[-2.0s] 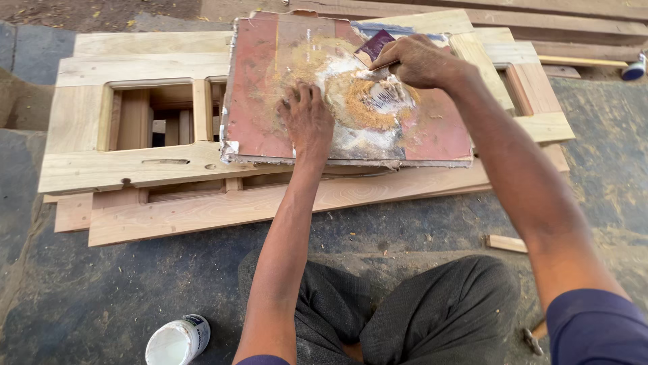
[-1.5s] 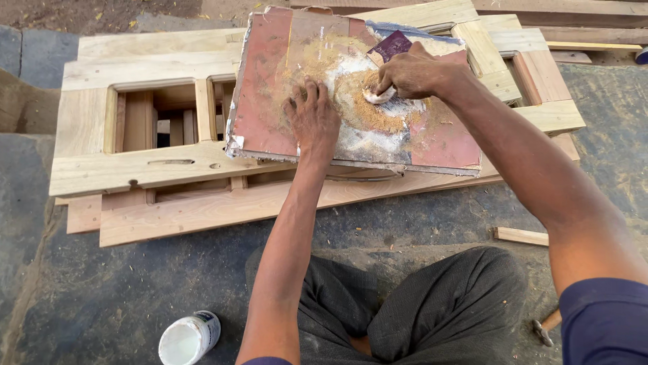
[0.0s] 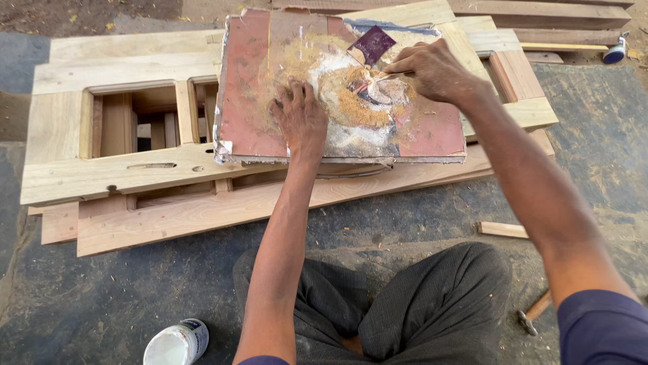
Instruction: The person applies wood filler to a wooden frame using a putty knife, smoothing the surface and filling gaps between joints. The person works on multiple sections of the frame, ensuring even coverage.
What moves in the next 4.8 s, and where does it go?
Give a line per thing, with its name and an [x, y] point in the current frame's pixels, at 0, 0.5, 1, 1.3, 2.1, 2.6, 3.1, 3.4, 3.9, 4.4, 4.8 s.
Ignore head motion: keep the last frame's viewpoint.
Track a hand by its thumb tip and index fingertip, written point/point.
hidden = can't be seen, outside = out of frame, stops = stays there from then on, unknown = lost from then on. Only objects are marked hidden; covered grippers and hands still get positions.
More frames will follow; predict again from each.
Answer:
reddish mixing board with filler: [340, 88] [340, 88] [340, 88] [340, 88] [321, 68] [319, 67] [583, 230] [516, 287] [555, 311] stops
flat metal putty knife: [388, 75] [383, 74] [380, 83] [392, 82] [505, 132] [586, 293] outside [617, 340] [585, 311] [516, 246] [485, 240]
small rectangular wooden frame: [451, 39] [451, 39] [451, 39] [451, 39] [451, 39] [451, 39] [451, 39] [451, 39] [451, 39] [321, 77] [324, 88]
left hand: [313, 103]/[303, 83] [312, 103]/[304, 81] [311, 98]/[302, 80] [307, 100]/[299, 84] [299, 138]/[294, 143] [315, 101]/[315, 101] [511, 264]/[502, 249] [478, 324]/[472, 313] [474, 315]/[476, 307] [300, 46]/[271, 11] [301, 71]/[281, 31]
right hand: [400, 71]/[381, 75] [412, 70]/[388, 77] [401, 79]/[377, 86] [413, 84]/[383, 89] [515, 142]/[511, 122] [585, 299]/[595, 281] outside [617, 328]/[626, 301] [584, 299]/[592, 276] [524, 255]/[526, 237] [494, 247]/[488, 228]

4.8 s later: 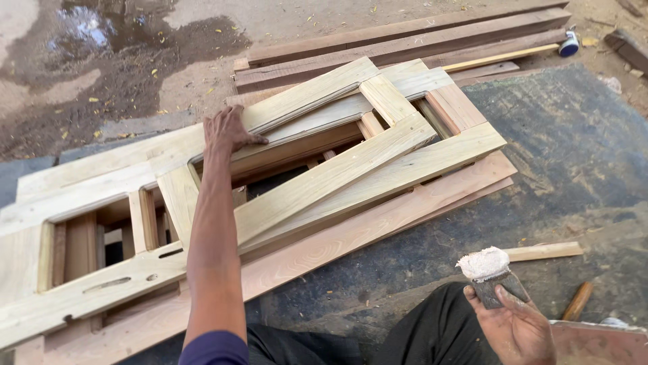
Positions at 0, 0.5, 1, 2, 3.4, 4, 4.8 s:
flat metal putty knife: [493, 280] [491, 267] [495, 275] [452, 198] [439, 174] [389, 221] [356, 214]
small rectangular wooden frame: [289, 157] [221, 133] [184, 175] [252, 223] [258, 298] stops
left hand: [266, 144]/[239, 113] [165, 94]/[178, 70] [130, 128]/[129, 116] [253, 172]/[239, 160] [305, 203]/[280, 192] [261, 230]/[244, 229] [291, 271]/[270, 240]
right hand: [504, 287]/[493, 264] [503, 280]/[496, 254] [507, 287]/[501, 265] [464, 213]/[454, 193] [447, 179]/[439, 163] [393, 230]/[386, 213] [385, 209]/[357, 213]

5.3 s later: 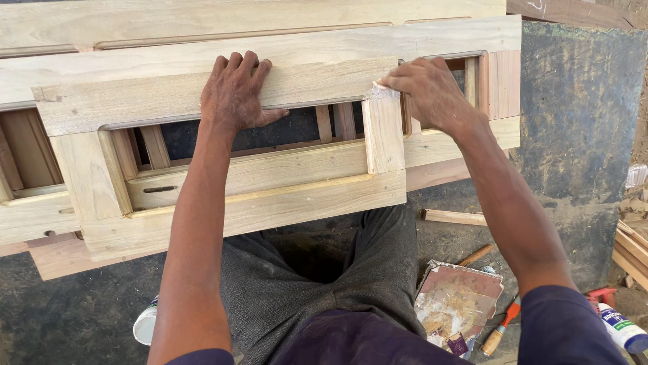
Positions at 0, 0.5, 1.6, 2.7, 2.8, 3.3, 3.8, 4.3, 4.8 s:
flat metal putty knife: [387, 86] [390, 86] [400, 87] [392, 95] [398, 100] [390, 101] [401, 97] [391, 77] [401, 80]
left hand: [286, 120]/[264, 69] [292, 109]/[271, 57] [303, 108]/[285, 56] [301, 122]/[281, 72] [302, 121]/[281, 73] [302, 121]/[282, 72] [302, 123]/[284, 74] [299, 121]/[280, 70] [300, 119]/[280, 71]
right hand: [410, 85]/[385, 89] [419, 89]/[395, 94] [419, 94]/[399, 94] [402, 116]/[394, 94] [410, 122]/[400, 97] [414, 104]/[385, 103] [421, 102]/[399, 104] [420, 75]/[391, 71] [426, 74]/[401, 84]

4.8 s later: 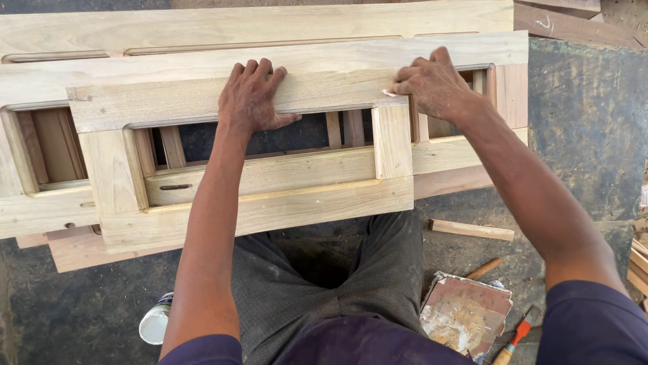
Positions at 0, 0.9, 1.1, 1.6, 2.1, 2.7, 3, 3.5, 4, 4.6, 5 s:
flat metal putty knife: [394, 92] [402, 106] [317, 113] [64, 108] [79, 108] [109, 95] [54, 74] [66, 98] [70, 115] [42, 20] [61, 34]
left hand: [297, 124]/[279, 76] [298, 103]/[276, 48] [154, 105]/[113, 95] [74, 160]/[54, 162] [73, 156]/[72, 161] [66, 154]/[75, 161] [68, 152]/[80, 159] stops
right hand: [417, 88]/[394, 97] [405, 117]/[397, 87] [327, 124]/[318, 91] [98, 123]/[56, 103] [100, 94]/[83, 115] [108, 68]/[127, 102] [80, 70]/[60, 79] [90, 109]/[72, 102] [61, 92]/[81, 120] [49, 29]/[44, 26] [80, 49]/[67, 35]

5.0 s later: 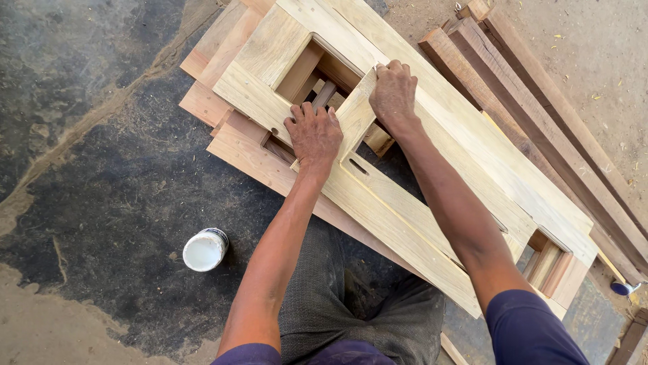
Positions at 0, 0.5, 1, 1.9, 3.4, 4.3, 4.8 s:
flat metal putty knife: [381, 70] [393, 69] [384, 88] [509, 318] [470, 296] [469, 286] [474, 329]
left hand: [332, 112]/[320, 122] [329, 113]/[316, 123] [330, 113]/[317, 124] [365, 157]/[358, 141] [405, 290]/[418, 253] stops
right hand: [382, 82]/[379, 72] [403, 72]/[388, 70] [412, 81]/[384, 91] [525, 326]/[515, 302] [474, 310]/[471, 293] [480, 301]/[465, 289] [480, 342]/[470, 323]

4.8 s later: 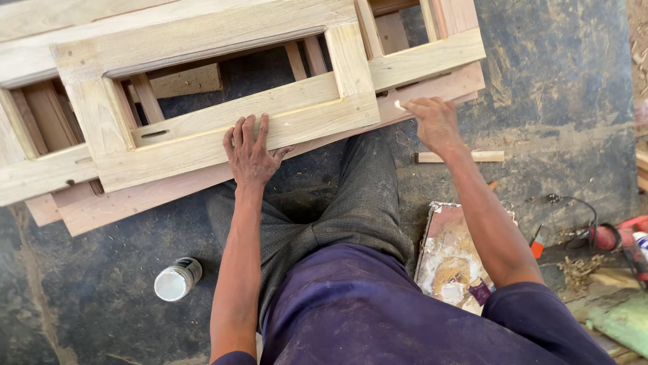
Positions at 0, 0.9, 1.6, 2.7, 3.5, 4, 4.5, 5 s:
flat metal putty knife: [403, 106] [401, 93] [367, 114] [366, 104] [405, 126] [355, 126] [259, 142] [206, 161]
small rectangular wooden frame: [223, 89] [223, 89] [223, 89] [223, 89] [253, 68] [285, 31] [263, 40] [245, 53]
left hand: [292, 154]/[265, 118] [291, 151]/[261, 114] [289, 153]/[259, 119] [290, 154]/[262, 117] [274, 154]/[240, 112] [326, 129]/[293, 100] [277, 172]/[245, 141] [236, 194]/[205, 188]
right hand: [417, 111]/[396, 106] [404, 106]/[395, 91] [387, 117]/[362, 110] [390, 101]/[371, 104] [413, 130]/[401, 109] [365, 130]/[351, 107] [265, 144]/[252, 121] [225, 169]/[206, 156]

